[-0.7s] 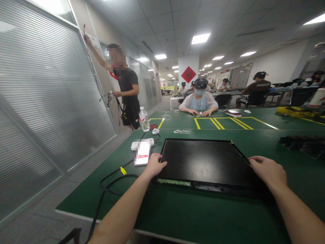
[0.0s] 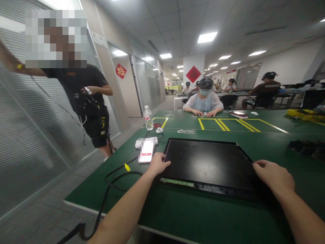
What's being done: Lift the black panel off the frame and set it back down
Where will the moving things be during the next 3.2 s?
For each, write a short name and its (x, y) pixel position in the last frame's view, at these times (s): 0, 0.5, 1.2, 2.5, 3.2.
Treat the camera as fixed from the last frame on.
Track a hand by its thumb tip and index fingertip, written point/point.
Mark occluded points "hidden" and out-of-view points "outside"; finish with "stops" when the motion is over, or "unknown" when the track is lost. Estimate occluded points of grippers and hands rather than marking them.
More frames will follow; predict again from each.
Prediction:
left hand: (169, 163)/(168, 161) (169, 164)/(170, 162) (161, 160)/(164, 160) (173, 152)/(168, 148) (166, 152)/(169, 147)
right hand: (253, 163)/(254, 166) (253, 163)/(254, 166) (255, 170)/(251, 166) (258, 170)/(251, 166) (255, 171)/(249, 167)

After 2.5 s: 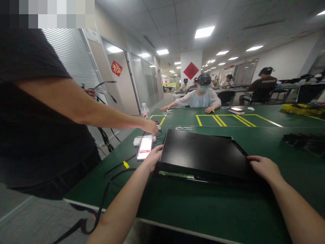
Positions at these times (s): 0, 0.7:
left hand: (170, 149)/(166, 144) (163, 149)/(167, 144)

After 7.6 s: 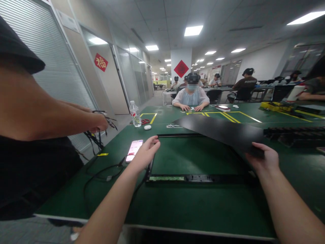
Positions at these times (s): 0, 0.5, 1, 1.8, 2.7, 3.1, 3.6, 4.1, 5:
black flat panel: (223, 132) (193, 142) (188, 147) (192, 153) stops
left hand: (159, 143)/(158, 139) (150, 146)/(150, 142) (152, 158)/(152, 145) (160, 160)/(157, 154) (162, 161)/(156, 155) (162, 161)/(157, 156) (161, 161)/(157, 156) (161, 161)/(156, 156) (159, 160)/(155, 153)

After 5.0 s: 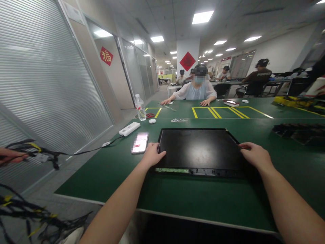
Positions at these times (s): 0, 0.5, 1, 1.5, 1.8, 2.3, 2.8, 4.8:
black flat panel: (199, 148) (200, 148) (200, 146) (199, 144) (199, 144) (199, 144) (199, 143) (247, 128)
left hand: (164, 152)/(160, 145) (156, 149)/(158, 148) (160, 144)/(159, 139) (162, 141)/(157, 138) (163, 141)/(159, 138) (162, 141)/(162, 137) (163, 140)/(164, 136) (165, 152)/(166, 148)
right hand: (242, 151)/(239, 147) (246, 155)/(243, 150) (246, 155)/(242, 150) (246, 154)/(242, 151) (245, 154)/(241, 151) (245, 154)/(242, 150) (244, 155)/(242, 150) (269, 141)/(281, 142)

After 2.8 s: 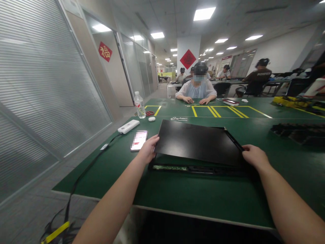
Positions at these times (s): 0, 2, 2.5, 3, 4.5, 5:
black flat panel: (198, 141) (245, 127) (257, 131) (270, 135) hidden (214, 132)
left hand: (161, 138)/(163, 134) (164, 150)/(165, 146) (165, 151)/(166, 148) (165, 152)/(166, 149) (161, 146)/(164, 142) (155, 135)/(158, 134)
right hand: (242, 153)/(240, 149) (268, 140)/(279, 141) unknown

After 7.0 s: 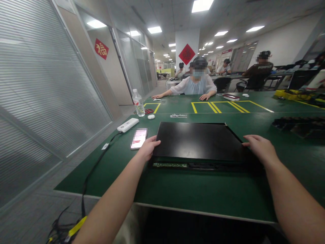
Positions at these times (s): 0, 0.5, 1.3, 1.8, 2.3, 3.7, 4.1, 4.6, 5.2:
right hand: (245, 138)/(243, 139) (241, 139)/(241, 141) (240, 142)/(240, 144) (241, 142)/(242, 143) (243, 142)/(242, 144) (246, 140)/(244, 143) (245, 147)/(243, 144) stops

